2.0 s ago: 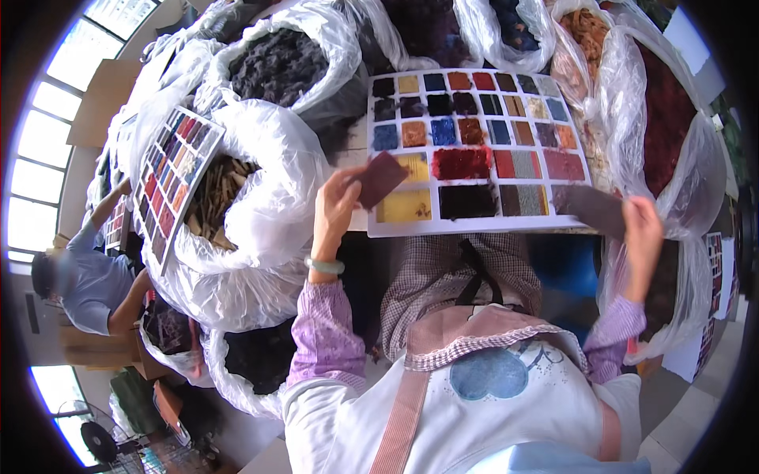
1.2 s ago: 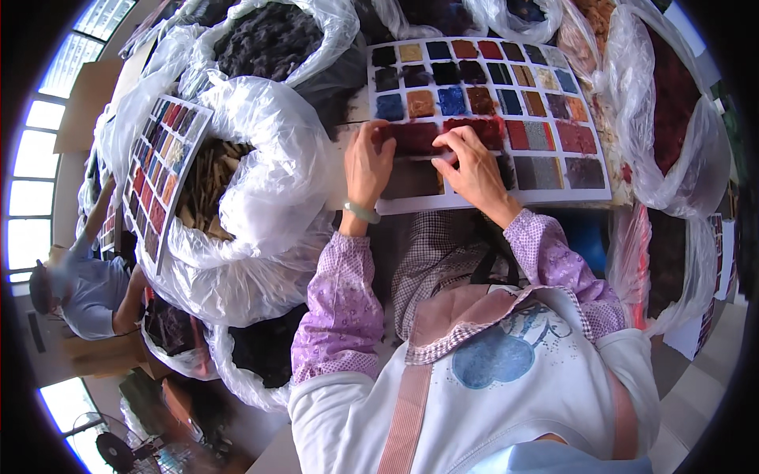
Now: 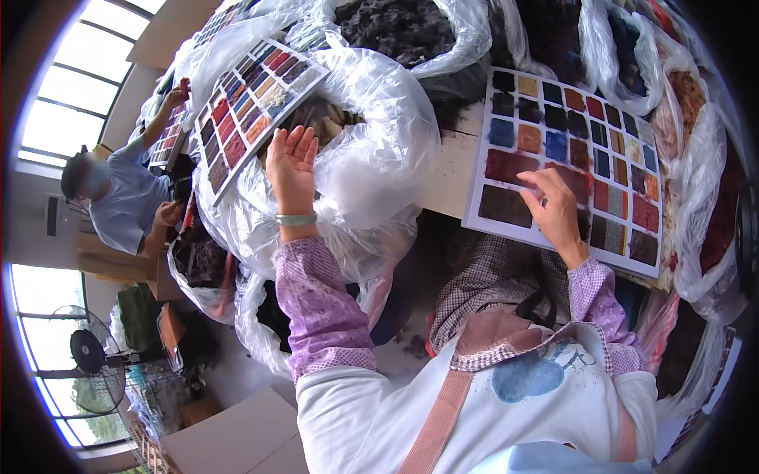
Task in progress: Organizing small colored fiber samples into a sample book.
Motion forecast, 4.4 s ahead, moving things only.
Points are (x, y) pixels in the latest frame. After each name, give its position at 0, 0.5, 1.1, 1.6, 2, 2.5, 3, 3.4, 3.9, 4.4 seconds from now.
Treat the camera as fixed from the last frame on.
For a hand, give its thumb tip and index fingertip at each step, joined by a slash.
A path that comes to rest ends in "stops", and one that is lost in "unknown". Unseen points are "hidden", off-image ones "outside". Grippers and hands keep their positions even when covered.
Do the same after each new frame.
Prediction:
fiber sample card: (251, 109) (299, 102) (567, 156) stops
small tan fiber swatch: hidden hidden hidden hidden hidden (321, 104) (520, 74) (518, 79) stops
left hand: (276, 133)/(286, 131) (333, 90)/(346, 87) (477, 259)/(479, 251) (467, 232)/(457, 193) (301, 305)/(292, 300) (332, 328)/(316, 314) (318, 311)/(312, 312) (280, 317)/(269, 311) (487, 69)/(489, 64) (493, 91)/(495, 83)
right hand: (524, 194)/(523, 179) (474, 150)/(463, 124) (663, 155)/(648, 152) (647, 153)/(653, 145) (439, 73)/(435, 68) (331, 106)/(331, 96) (515, 65)/(514, 65) (508, 72)/(503, 73) (509, 80)/(511, 70) (518, 94)/(511, 77)

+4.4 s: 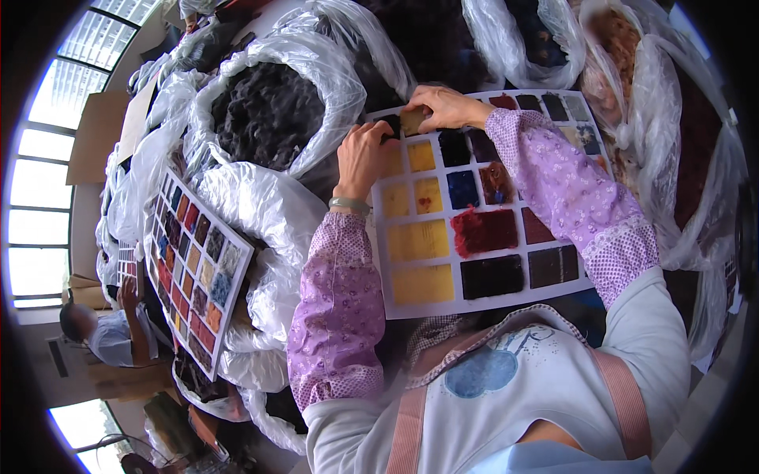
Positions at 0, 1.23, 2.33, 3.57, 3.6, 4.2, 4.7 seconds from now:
small blue fiber swatch: hidden hidden hidden hidden hidden (439, 161) (410, 182)
left hand: (391, 141)/(391, 130) (397, 132)/(398, 114) (280, 114)/(283, 95) (385, 183)/(394, 164) (387, 181)/(396, 162) (382, 170)/(386, 160) (412, 189)/(407, 162)
right hand: (421, 130)/(408, 111) (428, 36)/(439, 33) (424, 140)/(423, 129) (532, 26)/(533, 18) (530, 23)/(531, 14) (437, 145)/(438, 138) (421, 181)/(417, 171)

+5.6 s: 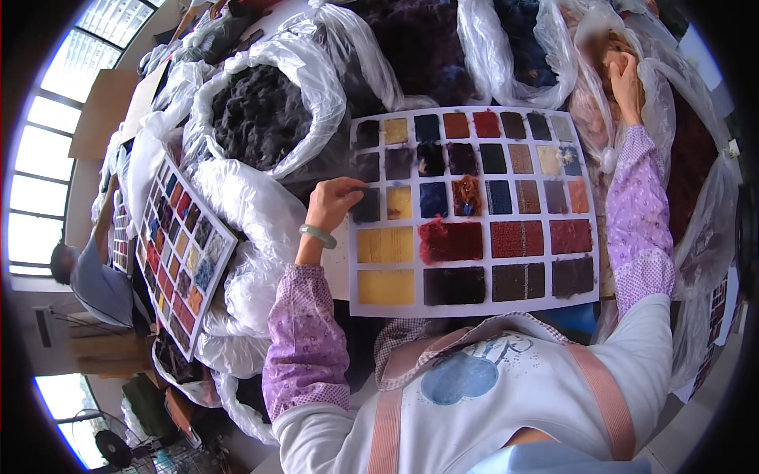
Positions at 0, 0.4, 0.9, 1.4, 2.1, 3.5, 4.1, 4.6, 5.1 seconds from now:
small orange fiber swatch: hidden (396, 180) (396, 207) hidden hidden (393, 209) stops
dark brown fiber swatch: hidden hidden hidden hidden hidden (409, 299) (386, 288) stops
left hand: (357, 196)/(359, 187) (363, 197)/(363, 186) (400, 223)/(394, 192) (407, 220)/(419, 190) (672, 153)/(678, 144) (364, 228)/(361, 218) (391, 267)/(388, 232) (328, 292)/(314, 265) (174, 346)/(163, 344)
right hand: (613, 61)/(623, 51) (400, 173)/(407, 160) (409, 201)/(407, 191) (526, 200)/(526, 186) (622, 330)/(638, 319) (447, 305)/(446, 308) (415, 301)/(411, 294) (408, 260)/(413, 256) (300, 359)/(287, 323)

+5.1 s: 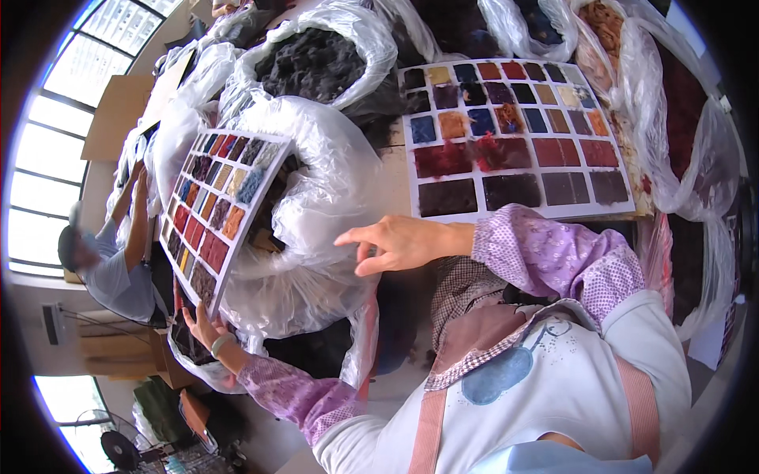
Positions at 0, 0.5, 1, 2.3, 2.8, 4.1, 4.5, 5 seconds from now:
fiber sample card with yellow stripe: (217, 211) (360, 182) (521, 138) (508, 132) stops
small tan fiber swatch: hidden hidden hidden (292, 110) (437, 73) hidden (440, 67) (440, 67)
left hand: (198, 303)/(184, 304) (401, 274)/(332, 272) (435, 231)/(398, 210) (345, 361)/(336, 350) (283, 368)/(262, 352) (302, 336)/(281, 319) (300, 333)/(286, 324) (316, 337)/(293, 323)
right hand: (360, 276)/(344, 242) (451, 140)/(441, 128) (621, 151)/(612, 136) (303, 113)/(301, 104) (434, 76)/(436, 73) (292, 331)/(280, 324) (296, 328)/(296, 320) (307, 336)/(295, 332)

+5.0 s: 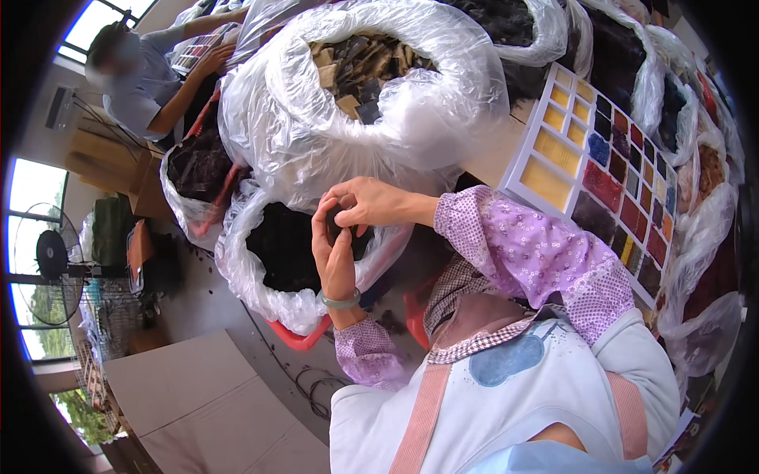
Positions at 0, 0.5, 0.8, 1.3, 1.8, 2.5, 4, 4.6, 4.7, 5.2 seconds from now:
small black fiber swatch: (337, 222) (332, 223) (337, 219) (342, 237) (336, 239) (576, 78) (556, 83) stops
left hand: (348, 227)/(331, 199) (332, 225)/(322, 203) (344, 235)/(321, 207) (347, 251)/(337, 239) (344, 250)/(323, 240) (448, 185)/(441, 148) outside (438, 9)/outside (445, 11)/outside outside
right hand: (338, 221)/(323, 211) (342, 225)/(327, 212) (344, 222)/(329, 209) (350, 239)/(327, 231) (345, 243)/(334, 221) (572, 66)/(578, 64) (556, 93)/(556, 84) (604, 78)/(603, 78) (627, 70)/(627, 69) (638, 65)/(642, 57)

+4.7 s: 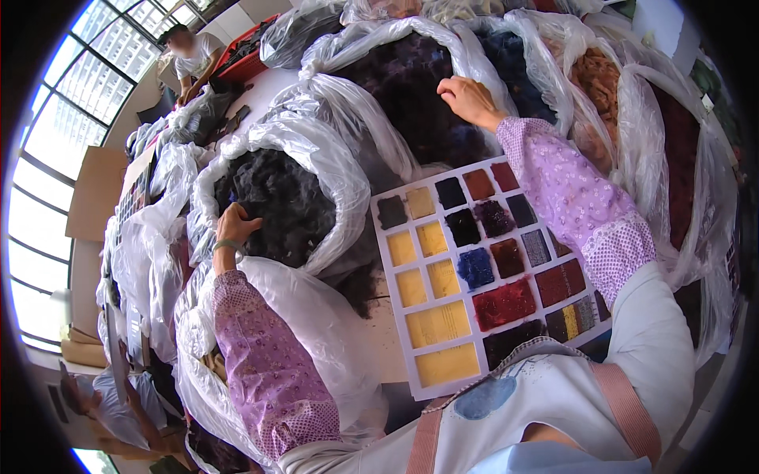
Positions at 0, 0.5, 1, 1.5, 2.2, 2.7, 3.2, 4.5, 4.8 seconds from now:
small dark purple fiber swatch: hidden (441, 70) (431, 236) (427, 252) (427, 252) (427, 252) (427, 252) hidden hidden
small charcoal fiber swatch: hidden hidden (249, 226) (257, 230) (298, 225) (314, 215) (335, 222) hidden hidden
left hand: (256, 223)/(240, 220) (234, 212)/(212, 188) (243, 219)/(233, 206) (255, 229)/(239, 213) (296, 228)/(278, 200) (305, 226)/(300, 201) (311, 231)/(308, 209) (479, 121)/(482, 117) (496, 85)/(496, 85)
right hand: (443, 93)/(442, 92) (448, 72)/(444, 58) (430, 228)/(425, 215) (343, 252)/(336, 227) (300, 235)/(291, 213) (318, 242)/(306, 196) (341, 229)/(326, 210) (597, 112)/(594, 108) (591, 119)/(587, 116)

